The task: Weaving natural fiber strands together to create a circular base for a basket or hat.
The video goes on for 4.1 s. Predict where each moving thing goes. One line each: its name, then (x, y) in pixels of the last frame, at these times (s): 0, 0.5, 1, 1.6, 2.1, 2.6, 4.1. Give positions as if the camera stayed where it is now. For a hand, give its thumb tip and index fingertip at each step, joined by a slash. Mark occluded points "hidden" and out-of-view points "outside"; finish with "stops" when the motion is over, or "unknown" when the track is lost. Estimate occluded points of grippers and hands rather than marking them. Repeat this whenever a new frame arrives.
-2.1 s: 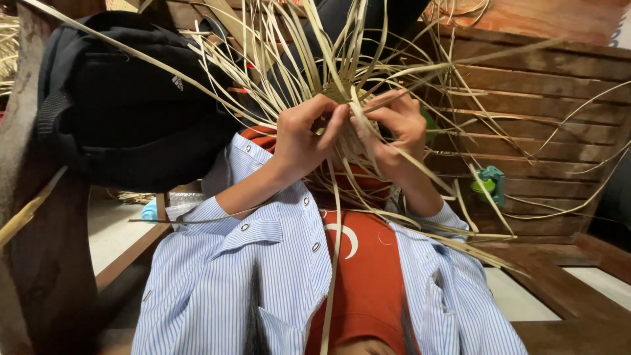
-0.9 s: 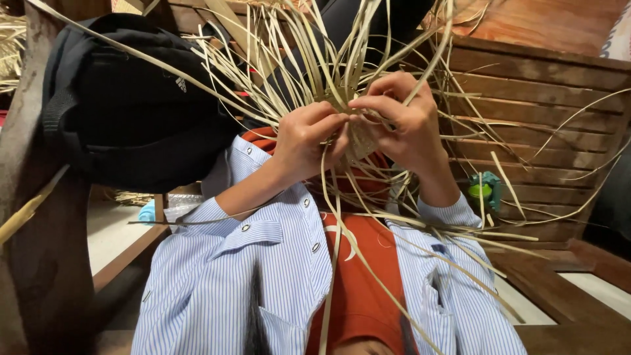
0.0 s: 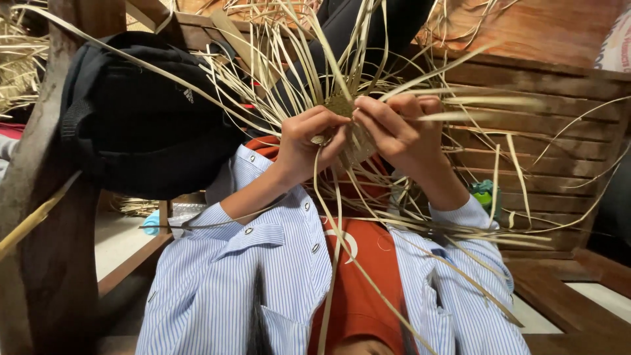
partly woven straw basket with long loose strands: (350, 123) (343, 132) (353, 104) (369, 98) (346, 118) (348, 117) (353, 116)
left hand: (346, 125)/(349, 122) (344, 126)/(342, 132) (348, 80)/(347, 81) (352, 92)/(355, 96) (337, 129)/(334, 129) (335, 125)/(333, 114) (347, 125)/(331, 106)
right hand: (363, 110)/(360, 110) (360, 136)/(346, 135) (371, 132)/(386, 107) (399, 135)/(409, 106) (354, 150)/(348, 152) (349, 143)/(345, 135) (355, 140)/(358, 126)

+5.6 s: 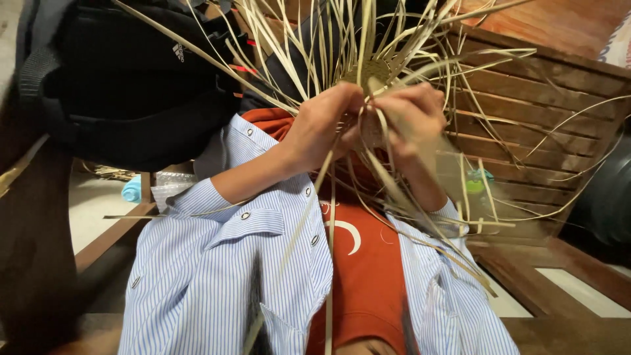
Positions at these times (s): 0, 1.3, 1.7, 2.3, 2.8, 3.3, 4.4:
left hand: (357, 126)/(362, 100) (364, 108)/(369, 98) (364, 104)/(373, 104) (357, 106)/(369, 102) (357, 109)/(365, 99) (364, 107)/(364, 85) (376, 120)/(370, 88)
right hand: (370, 107)/(374, 101) (370, 110)/(377, 110) (381, 100)/(383, 99) (374, 103)/(374, 95) (377, 109)/(371, 108) (379, 126)/(370, 129) (388, 107)/(376, 106)

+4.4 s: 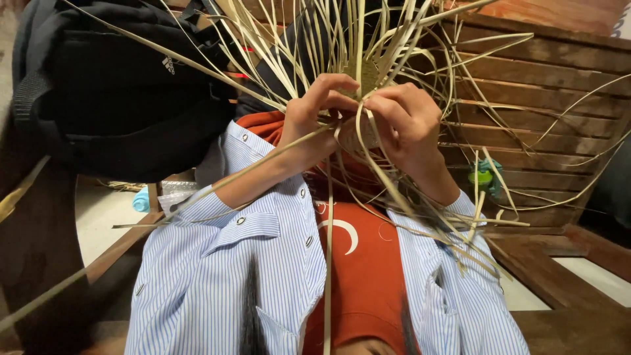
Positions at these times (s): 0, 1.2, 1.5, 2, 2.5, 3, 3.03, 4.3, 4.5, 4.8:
left hand: (365, 119)/(355, 87) (360, 107)/(340, 101) (361, 108)/(357, 104) (356, 109)/(353, 103) (352, 109)/(347, 103) (353, 114)/(337, 92) (354, 115)/(338, 93) (360, 140)/(354, 125) (362, 119)/(345, 95) (365, 121)/(348, 98)
right hand: (375, 105)/(363, 104) (369, 112)/(368, 118) (371, 112)/(366, 115) (371, 96)/(367, 97) (367, 128)/(357, 125) (374, 130)/(373, 121) (373, 129)/(374, 121) (377, 111)/(365, 111) (353, 105)/(359, 99) (371, 90)/(364, 86)

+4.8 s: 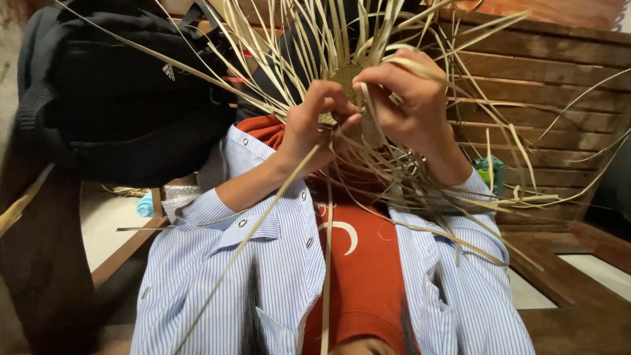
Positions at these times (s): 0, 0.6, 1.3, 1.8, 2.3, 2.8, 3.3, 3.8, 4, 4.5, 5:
left hand: (360, 119)/(342, 97) (360, 123)/(359, 101) (359, 112)/(357, 102) (349, 110)/(348, 103) (343, 104)/(339, 103) (350, 103)/(334, 103) (344, 101)/(320, 90) (359, 121)/(345, 118) (360, 121)/(347, 118) (344, 113)/(347, 98) (343, 113)/(349, 89)
right hand: (365, 88)/(358, 84) (357, 113)/(372, 113) (355, 111)/(358, 111) (358, 88)/(360, 71) (352, 100)/(353, 101) (357, 117)/(356, 110) (360, 125)/(373, 132) (373, 97)/(375, 100) (360, 74)/(361, 79) (358, 122)/(363, 117) (360, 102)/(364, 84)

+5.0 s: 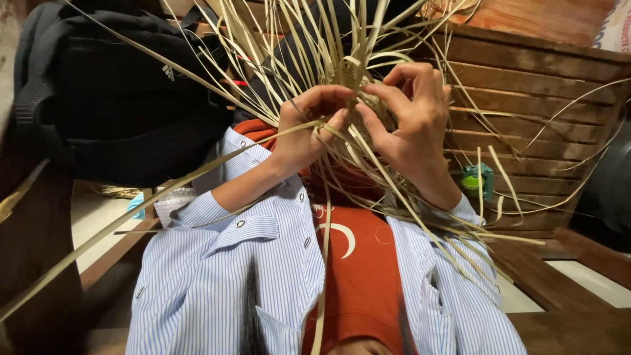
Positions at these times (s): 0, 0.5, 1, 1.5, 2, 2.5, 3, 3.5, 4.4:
left hand: (344, 116)/(350, 93) (349, 127)/(348, 106) (348, 110)/(342, 80) (349, 113)/(342, 80) (343, 102)/(327, 79) (349, 103)/(333, 79) (352, 107)/(338, 81) (365, 117)/(351, 86) (349, 98)/(333, 65)
right hand: (360, 106)/(364, 89) (343, 114)/(337, 108) (430, 104)/(412, 80) (357, 96)/(362, 92) (353, 97)/(367, 100) (353, 112)/(356, 105) (367, 124)/(378, 128) (355, 93)/(362, 102) (354, 102)/(363, 81)

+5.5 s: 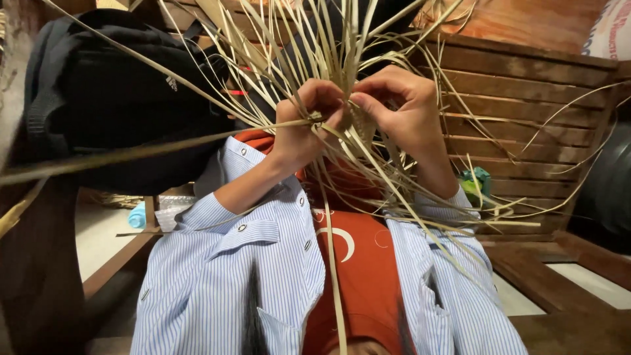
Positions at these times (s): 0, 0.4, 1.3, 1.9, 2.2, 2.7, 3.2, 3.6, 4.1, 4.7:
partly woven straw basket with long loose strands: (351, 110) (347, 109) (347, 113) (348, 111) (347, 111) (351, 111) (350, 106) (414, 126) (342, 109) (340, 115)
left hand: (346, 113)/(341, 97) (348, 109)/(345, 103) (333, 121)/(333, 103) (341, 103)/(329, 85) (345, 102)/(331, 87) (354, 116)/(353, 96) (351, 123)/(355, 83) (445, 120)/(477, 118) (298, 61)/(307, 66) (171, 113)/(159, 112)
right hand: (353, 101)/(355, 91) (341, 111)/(346, 108) (341, 99)/(346, 94) (346, 119)/(346, 104) (357, 111)/(364, 109) (333, 76)/(359, 75) (327, 127)/(343, 116) (424, 208)/(433, 134) (351, 178)/(325, 136) (344, 173)/(326, 132)

